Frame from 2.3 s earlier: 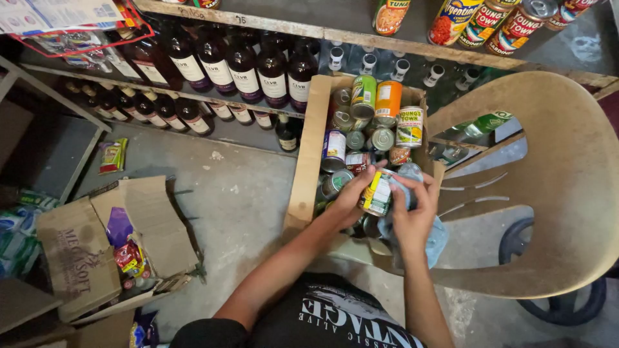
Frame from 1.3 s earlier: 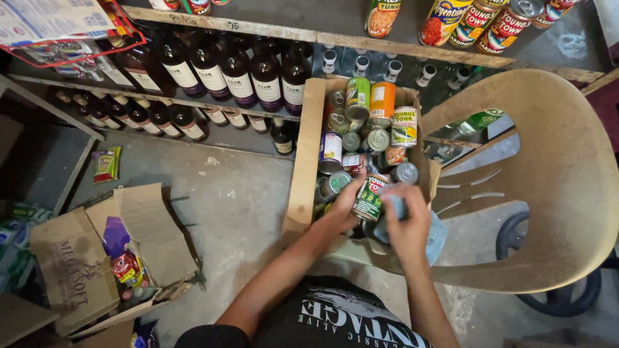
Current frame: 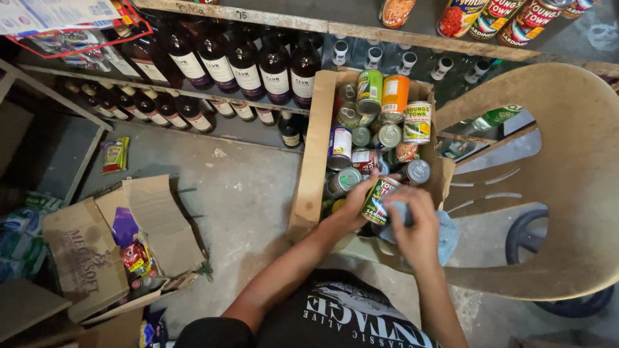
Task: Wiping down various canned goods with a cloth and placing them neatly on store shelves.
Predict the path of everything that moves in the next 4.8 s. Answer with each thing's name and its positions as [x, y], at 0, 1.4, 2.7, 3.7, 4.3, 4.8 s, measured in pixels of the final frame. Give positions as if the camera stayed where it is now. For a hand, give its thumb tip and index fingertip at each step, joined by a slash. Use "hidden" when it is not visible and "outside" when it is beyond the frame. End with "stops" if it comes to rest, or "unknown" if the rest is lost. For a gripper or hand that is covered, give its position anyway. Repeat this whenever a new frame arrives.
Young's Town sardines can with dark green label: [380, 200] [379, 204] [384, 207] [398, 196] stops
light blue cloth: [440, 233] [440, 235] [440, 240] [417, 234] [433, 238] [403, 235]
left hand: [374, 170]/[398, 179] [374, 170]/[396, 177] [380, 175]/[398, 179] [388, 184]/[397, 165] [384, 177]/[389, 174] [386, 178]/[391, 177]
right hand: [388, 205]/[390, 199] [384, 223]/[384, 215] [375, 232]/[373, 224] [425, 216]/[434, 209] [394, 224]/[395, 212] [408, 225]/[409, 212]

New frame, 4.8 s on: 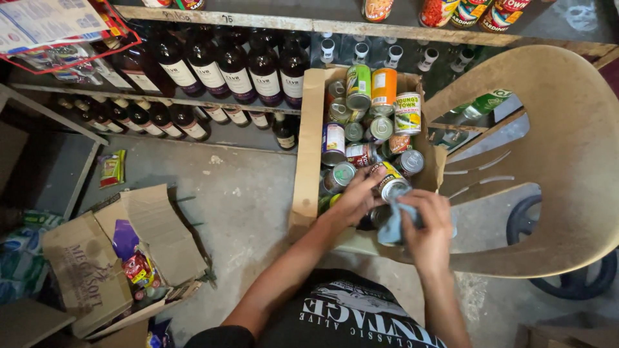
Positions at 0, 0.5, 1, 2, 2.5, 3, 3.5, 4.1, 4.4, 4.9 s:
Young's Town sardines can with dark green label: [390, 183] [390, 181] [389, 178] [388, 181] [377, 153] [373, 154] [373, 164] [373, 170] [373, 163] [371, 158]
light blue cloth: [399, 222] [400, 214] [403, 213] [399, 221] [412, 212] [423, 215] [426, 216] [389, 209] [421, 213] [393, 201]
left hand: [380, 169]/[384, 168] [383, 167]/[389, 170] [384, 166]/[391, 170] [387, 174]/[383, 161] [379, 168]/[385, 137] [368, 159]/[380, 142] [363, 168]/[381, 154] [358, 176]/[382, 161] [365, 170]/[381, 153] [365, 170]/[378, 145]
right hand: [403, 212]/[403, 199] [408, 198]/[413, 186] [397, 201]/[401, 190] [406, 210]/[408, 199] [428, 178]/[440, 172] [369, 165]/[368, 153] [370, 178]/[373, 169] [382, 178]/[383, 170] [367, 177]/[367, 168] [395, 164]/[404, 152]

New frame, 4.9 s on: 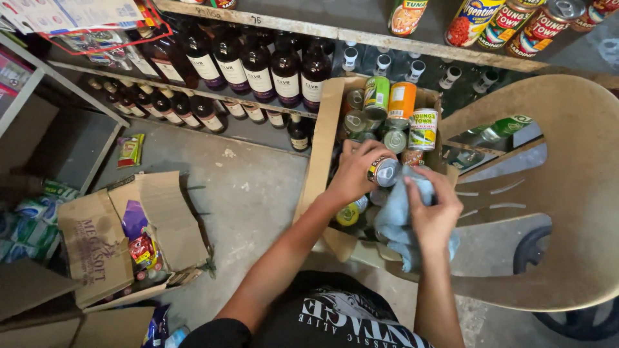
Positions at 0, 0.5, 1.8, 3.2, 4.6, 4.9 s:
Young's Town sardines can with dark green label: [383, 171] [380, 172] [377, 173] [376, 169] [379, 182] [381, 185]
light blue cloth: [401, 217] [404, 224] [427, 230] [426, 232] [430, 233] [398, 230]
left hand: [376, 183]/[393, 159] [379, 175]/[390, 161] [372, 179]/[387, 159] [372, 177]/[385, 158] [377, 188]/[394, 173] [376, 201]/[395, 172]
right hand: [408, 181]/[418, 169] [394, 183]/[397, 173] [392, 176]/[395, 165] [387, 184]/[388, 173] [376, 207]/[369, 193] [393, 196]/[393, 184]

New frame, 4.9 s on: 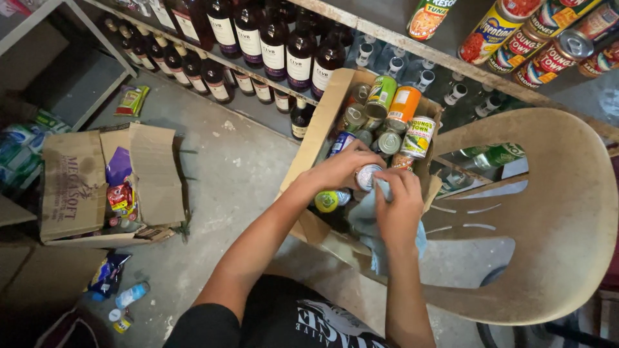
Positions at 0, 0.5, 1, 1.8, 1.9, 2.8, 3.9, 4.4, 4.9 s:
Young's Town sardines can with dark green label: [368, 177] [367, 179] [365, 176] [358, 176] [361, 173] [394, 86] outside outside outside
light blue cloth: [375, 224] [374, 219] [381, 221] [373, 214] [401, 232] [361, 199] stops
lime green labeled can: [381, 97] [381, 97] [381, 97] [381, 97] [381, 97] [381, 97] [381, 97] [381, 97] [391, 76]
left hand: [361, 192]/[384, 167] [361, 194]/[385, 170] [358, 190]/[385, 170] [365, 189]/[383, 171] [364, 187]/[383, 169] [410, 131]/[414, 73] [408, 10]/outside [410, 13]/outside [390, 100]/[402, 49]
right hand: [377, 187]/[379, 175] [377, 186]/[379, 172] [367, 188]/[370, 175] [375, 186]/[378, 173] [356, 193]/[358, 178] [395, 135]/[427, 105] [417, 50]/[422, 11] [414, 60]/[423, 12] [403, 107]/[404, 83]

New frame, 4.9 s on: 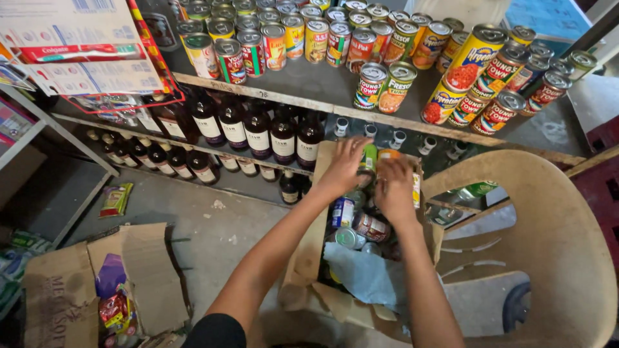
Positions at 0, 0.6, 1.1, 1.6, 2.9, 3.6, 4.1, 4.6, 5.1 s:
light blue cloth: [366, 275] [366, 275] [366, 275] [366, 275] [421, 315] [417, 318] [416, 318] [417, 313] [415, 299]
lime green labeled can: [367, 160] [375, 181] [370, 232] [342, 244] [359, 270] [353, 258] [362, 255] [363, 247] [355, 241]
left hand: [370, 177]/[370, 138] [372, 202]/[377, 158] [367, 238]/[367, 215] [326, 224]/[346, 211] [359, 257]/[367, 251] [343, 242]/[358, 233] [353, 237]/[366, 224] [352, 235]/[363, 226] [353, 234]/[353, 208]
right hand: [383, 182]/[379, 163] [381, 196]/[394, 177] [369, 240]/[373, 224] [334, 297]/[333, 268] [381, 280]/[371, 265] [371, 306]/[362, 296] [371, 290]/[361, 275] [368, 271]/[363, 261] [381, 244]/[379, 237]

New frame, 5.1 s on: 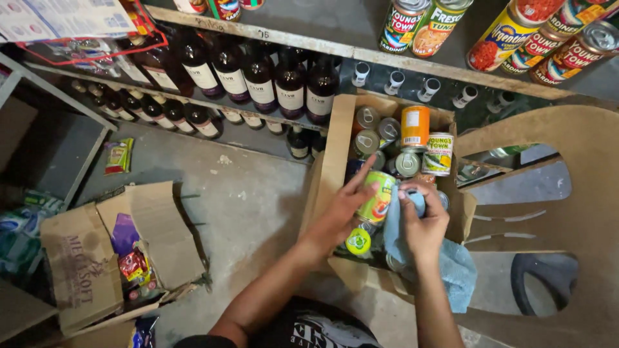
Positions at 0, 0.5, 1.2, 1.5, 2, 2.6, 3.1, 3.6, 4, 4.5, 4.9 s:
light blue cloth: [437, 255] [432, 246] [428, 248] [430, 252] [439, 264] [450, 287] [450, 292] [446, 292] [446, 288] stops
left hand: [374, 188]/[374, 159] [376, 180]/[374, 152] [377, 185]/[382, 160] [376, 190]/[383, 163] [376, 184]/[380, 161] [376, 190]/[385, 168] [363, 188]/[377, 167] [380, 199]/[376, 163] [369, 184]/[378, 167] [381, 202]/[384, 170] [370, 188]/[384, 167]
right hand: [404, 198]/[403, 191] [390, 206]/[394, 200] [396, 200]/[400, 193] [400, 195]/[406, 188] [385, 214]/[387, 206] [387, 215]/[392, 207] [384, 214]/[386, 206] [375, 220]/[383, 211] [392, 208]/[394, 202] [402, 200]/[405, 194] [393, 204]/[397, 200]

